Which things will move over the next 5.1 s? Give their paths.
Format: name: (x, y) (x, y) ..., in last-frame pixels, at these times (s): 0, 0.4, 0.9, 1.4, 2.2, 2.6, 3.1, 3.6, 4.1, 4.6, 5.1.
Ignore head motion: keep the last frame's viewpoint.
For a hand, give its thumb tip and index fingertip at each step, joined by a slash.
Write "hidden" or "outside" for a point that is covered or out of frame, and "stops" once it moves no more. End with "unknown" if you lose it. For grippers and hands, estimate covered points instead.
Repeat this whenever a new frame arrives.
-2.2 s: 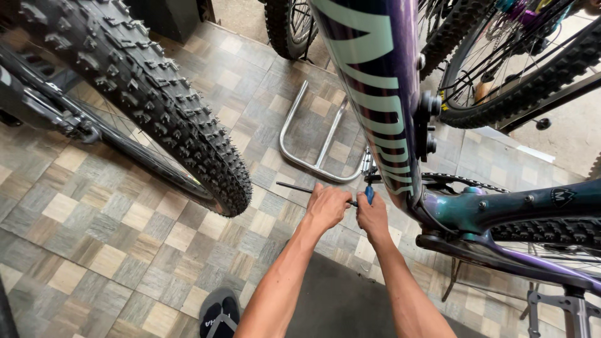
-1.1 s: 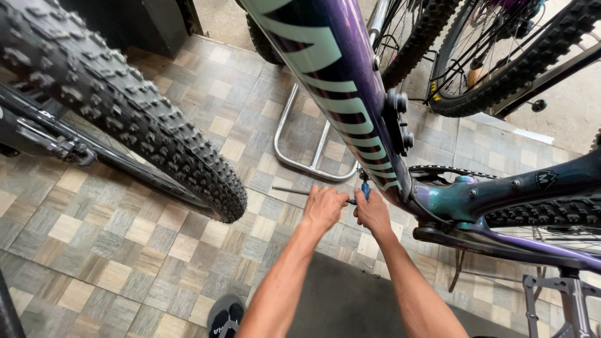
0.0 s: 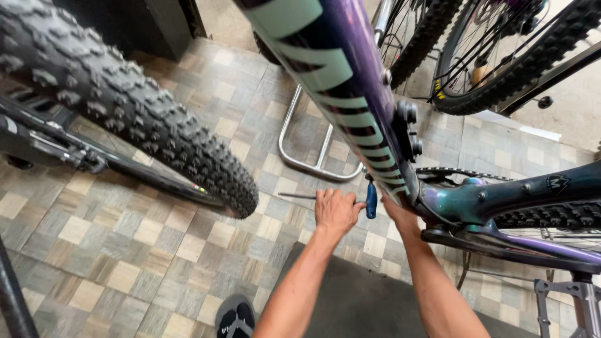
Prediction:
long blue T-handle hex wrench: (340, 200) (339, 200) (339, 198) (341, 234) (377, 328) (378, 328) outside outside (365, 335) outside outside
grey bike pedal on black crank arm: (577, 312) (577, 312) (577, 312) (577, 312) (583, 323) (480, 288) (339, 257) (332, 259) (327, 252) (348, 284) (345, 285)
left hand: (365, 206)/(351, 204) (368, 204)/(350, 201) (366, 206)/(347, 205) (370, 242)/(356, 236) (586, 325)/(566, 332) (485, 296)/(469, 305) (343, 262)/(329, 256) (335, 266)/(319, 261) (330, 265)/(315, 258) (357, 306)/(338, 283) outside
right hand: (379, 184)/(378, 190) (379, 190)/(376, 179) (376, 189)/(385, 176) (367, 198)/(375, 196) (386, 328)/(392, 303) outside/(392, 316) outside/(398, 316) outside/(399, 313) outside/(380, 298) outside outside

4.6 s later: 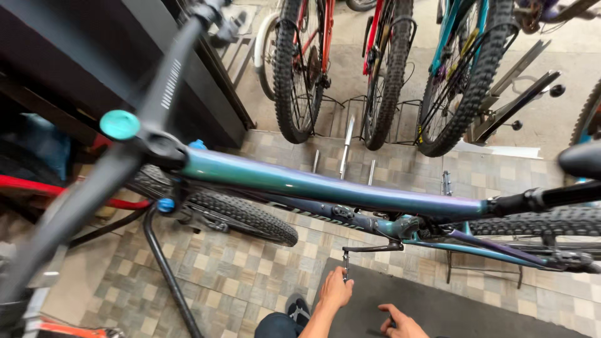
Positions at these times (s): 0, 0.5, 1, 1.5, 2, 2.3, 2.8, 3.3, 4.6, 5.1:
long blue T-handle hex wrench: (391, 325) (388, 322) (367, 300) (392, 333) outside outside outside outside hidden hidden
left hand: (351, 281)/(343, 272) (295, 324)/outside outside outside unknown
right hand: (386, 327)/(378, 303) outside/(382, 303) (364, 330)/(349, 304) outside outside outside unknown

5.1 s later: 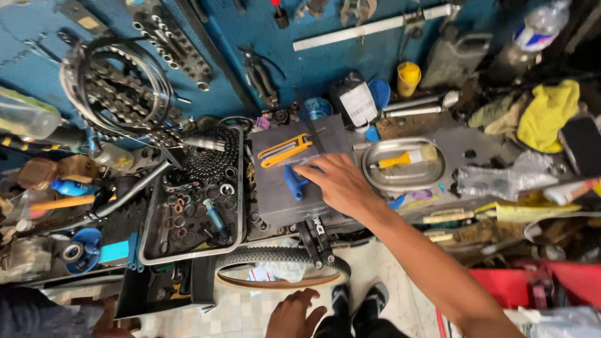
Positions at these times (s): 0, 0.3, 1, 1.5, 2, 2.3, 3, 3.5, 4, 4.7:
small clear plastic bag: (481, 180) (481, 180) (488, 185) (509, 177) (539, 155) (517, 149) (511, 142) (514, 136) (505, 141) (521, 121)
left hand: (323, 311)/(316, 295) (330, 293)/(328, 277) (492, 205)/(492, 192) (479, 201)/(494, 169) (500, 159)/(504, 157) (507, 145)/(498, 148) (497, 159)/(511, 121) (499, 177)/(499, 121) (488, 146)/(476, 147) (524, 159)/(518, 90)
right hand: (326, 185)/(297, 169) (307, 183)/(299, 159) (506, 195)/(511, 200) (527, 180)/(532, 180) (573, 155)/(579, 141) (536, 143)/(530, 135) (515, 144)/(511, 145) (524, 137)/(521, 138) (512, 150)/(519, 148) (523, 124)/(524, 115)

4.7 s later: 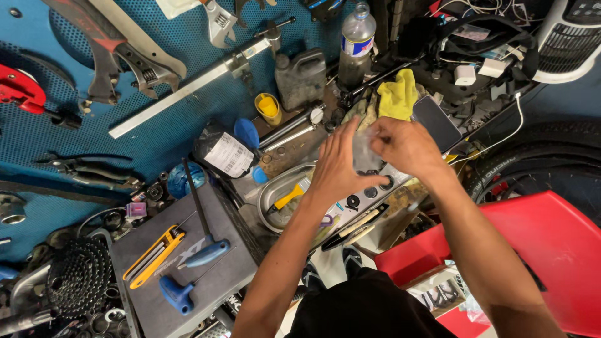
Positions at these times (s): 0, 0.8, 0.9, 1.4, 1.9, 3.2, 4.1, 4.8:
small clear plastic bag: (365, 150) (343, 157) (343, 158) (348, 155) (331, 154) (324, 155) (315, 160) (295, 159)
small black bike part: hidden (376, 158) (382, 159) (351, 151) (329, 161) (322, 161) (313, 167) (296, 166)
left hand: (383, 180)/(353, 119) (359, 165)/(347, 147) (359, 167)/(346, 148) (366, 164)/(353, 145) (350, 158)/(334, 143) (343, 157)/(328, 144) (333, 162)/(316, 149) (315, 160)/(298, 151)
right hand: (372, 143)/(371, 132) (390, 169)/(381, 162) (386, 162)/(379, 156) (353, 148)/(357, 140) (359, 158)/(350, 149) (369, 163)/(368, 161) (366, 163)/(362, 159) (358, 160)/(359, 157)

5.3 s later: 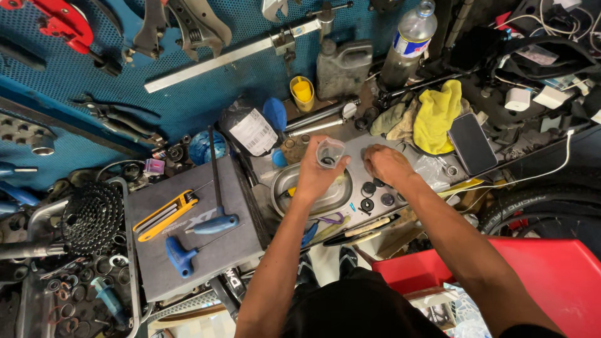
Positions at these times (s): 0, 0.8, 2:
small clear plastic bag: (329, 154) (350, 153) (345, 158)
small black bike part: (327, 161) (347, 160) (343, 163)
left hand: (348, 160)/(333, 145) (369, 158)/(354, 142) (364, 162)/(351, 146)
right hand: (368, 162)/(369, 158) (384, 176)/(380, 173) (361, 213)/(370, 200)

